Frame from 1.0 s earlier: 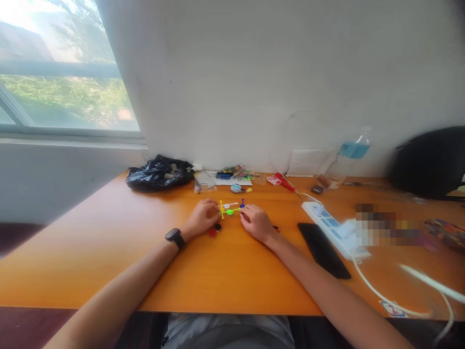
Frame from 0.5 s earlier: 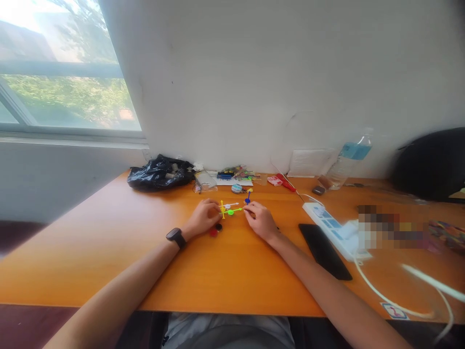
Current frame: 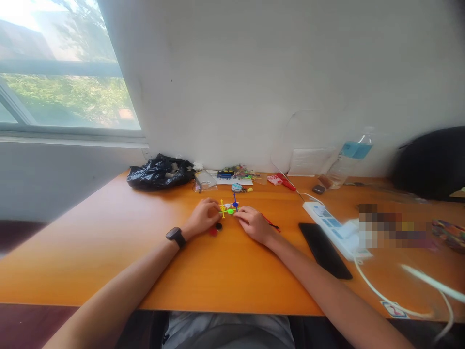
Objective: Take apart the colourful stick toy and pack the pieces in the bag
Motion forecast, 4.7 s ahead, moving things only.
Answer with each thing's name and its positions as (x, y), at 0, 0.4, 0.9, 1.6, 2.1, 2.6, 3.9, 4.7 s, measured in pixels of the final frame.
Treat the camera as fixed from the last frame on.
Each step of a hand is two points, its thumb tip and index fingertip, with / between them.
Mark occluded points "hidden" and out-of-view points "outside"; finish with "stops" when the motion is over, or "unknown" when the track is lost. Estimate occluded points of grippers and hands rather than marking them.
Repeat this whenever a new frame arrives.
black stick: (276, 227) (276, 227) (276, 227) (267, 223) (259, 219) (259, 217) stops
black disc: (219, 226) (219, 226) (219, 226) (219, 226) (219, 226) (219, 226) (231, 237) (231, 237)
left hand: (221, 214)/(221, 213) (222, 214)/(221, 213) (222, 214)/(221, 213) (221, 214)/(221, 212) (221, 219)/(219, 221) (219, 229)/(217, 231) (213, 213)/(215, 214) (217, 213)/(220, 214)
right hand: (239, 217)/(232, 218) (238, 217)/(232, 218) (239, 217)/(233, 218) (241, 213)/(237, 212) (263, 218)/(265, 219) (264, 220)/(266, 222) (245, 224)/(241, 224) (241, 221)/(239, 215)

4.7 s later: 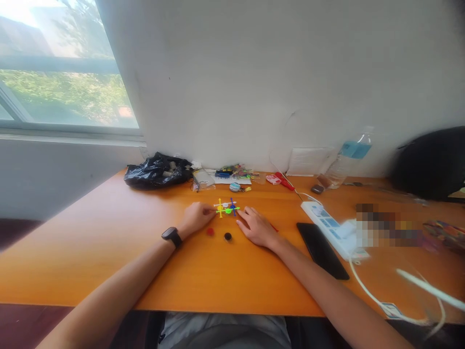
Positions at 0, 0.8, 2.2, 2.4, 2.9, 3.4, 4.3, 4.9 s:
left hand: (214, 212)/(217, 213) (213, 212)/(214, 211) (219, 212)/(224, 206) (217, 210)/(221, 201) (220, 217)/(222, 200) (225, 220)/(230, 208) (214, 210)/(218, 206) (216, 215)/(225, 204)
right hand: (238, 221)/(236, 214) (241, 217)/(238, 212) (226, 202)/(227, 203) (230, 200)/(230, 198) (230, 211)/(230, 199) (230, 203)/(233, 205) stops

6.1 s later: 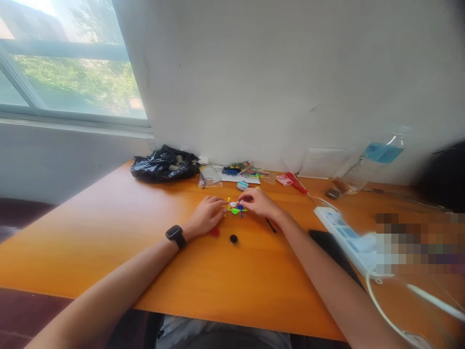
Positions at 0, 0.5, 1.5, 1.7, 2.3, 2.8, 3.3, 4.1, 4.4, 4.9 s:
black stick: (270, 225) (270, 225) (271, 223) (272, 223) (271, 216) (271, 212) (271, 206) (251, 232) stops
black disc: (233, 238) (233, 238) (233, 238) (233, 238) (233, 238) (234, 240) (237, 227) (236, 221) (235, 223) (236, 225)
left hand: (225, 209)/(231, 204) (225, 212)/(229, 205) (224, 214)/(222, 212) (224, 213)/(224, 212) (227, 214)/(225, 213) (235, 245)/(238, 245) (240, 233)/(241, 230) (242, 228)/(243, 220) (242, 228)/(245, 223) (242, 229)/(248, 224)
right hand: (241, 202)/(238, 202) (266, 211)/(264, 213) (269, 220)/(271, 224) (268, 221)/(270, 225) (270, 217)/(271, 220) (270, 214)/(268, 213) (272, 205)/(268, 206) (244, 228)/(241, 226) (247, 228)/(244, 227) (247, 228)/(245, 232)

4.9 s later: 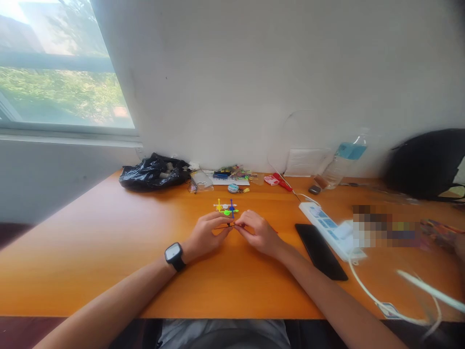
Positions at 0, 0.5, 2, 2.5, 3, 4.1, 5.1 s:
black stick: (235, 224) (235, 225) (230, 221) (232, 220) (228, 224) (234, 223) (230, 205)
black disc: (227, 225) (229, 226) (229, 220) (228, 220) (229, 219) (232, 223) (231, 206)
left hand: (232, 228)/(238, 222) (232, 229)/(238, 224) (231, 224)/(229, 222) (230, 225)/(226, 225) (228, 222)/(225, 223) (233, 229)/(229, 228) (216, 206)/(212, 209)
right hand: (237, 227)/(235, 230) (236, 227)/(232, 228) (241, 221)/(243, 232) (244, 216)/(245, 221) (244, 216)/(244, 221) (238, 226)/(235, 222) (240, 211)/(241, 216)

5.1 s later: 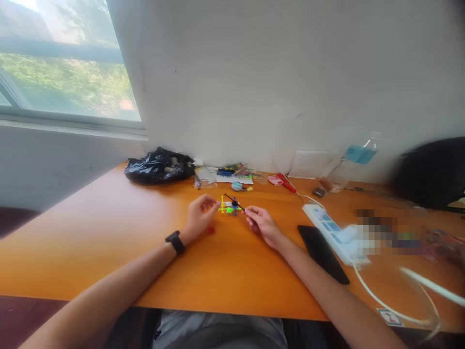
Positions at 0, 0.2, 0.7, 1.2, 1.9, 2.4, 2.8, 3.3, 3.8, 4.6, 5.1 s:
red stick: hidden hidden hidden hidden hidden hidden hidden (271, 223) (265, 217) (259, 202) (260, 198)
red disc: (211, 231) (211, 231) hidden hidden hidden hidden hidden hidden hidden (226, 228) (226, 228)
left hand: (221, 203)/(216, 206) (219, 203)/(215, 206) (236, 240)/(226, 244) (235, 237)/(225, 240) (234, 234)/(224, 237) (233, 233)/(222, 234) (230, 231)/(221, 232) (226, 228)/(218, 232) (236, 241)/(219, 241) (237, 230)/(220, 235) (239, 228)/(219, 235)
right hand: (245, 210)/(244, 215) (241, 209)/(239, 214) (236, 208)/(236, 212) (235, 208)/(236, 213) (236, 208)/(237, 212) (237, 209)/(238, 212) (239, 208)/(239, 213) (255, 199)/(257, 204) (269, 224)/(271, 223) (261, 206)/(263, 208) (259, 199)/(257, 197)

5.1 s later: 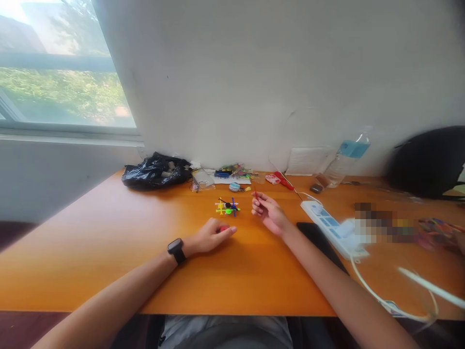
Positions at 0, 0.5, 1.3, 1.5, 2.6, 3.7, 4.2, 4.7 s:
red stick: (256, 198) (253, 199) (233, 223) (232, 223) (233, 223) (250, 243) (237, 227) (235, 224)
red disc: (224, 229) (223, 228) (224, 223) (225, 222) (228, 226) (249, 231) (236, 225) (233, 223)
left hand: (237, 229)/(218, 237) (238, 230)/(219, 237) (237, 230)/(234, 227) (236, 227)/(235, 226) (232, 221)/(237, 227) (235, 238)/(236, 240) (238, 230)/(237, 230) (234, 221)/(230, 226)
right hand: (256, 199)/(254, 196) (255, 203)/(254, 198) (232, 224)/(232, 227) (232, 226)/(231, 228) (237, 224)/(235, 225) (246, 241)/(245, 235) (236, 219)/(234, 217) (238, 219)/(233, 216)

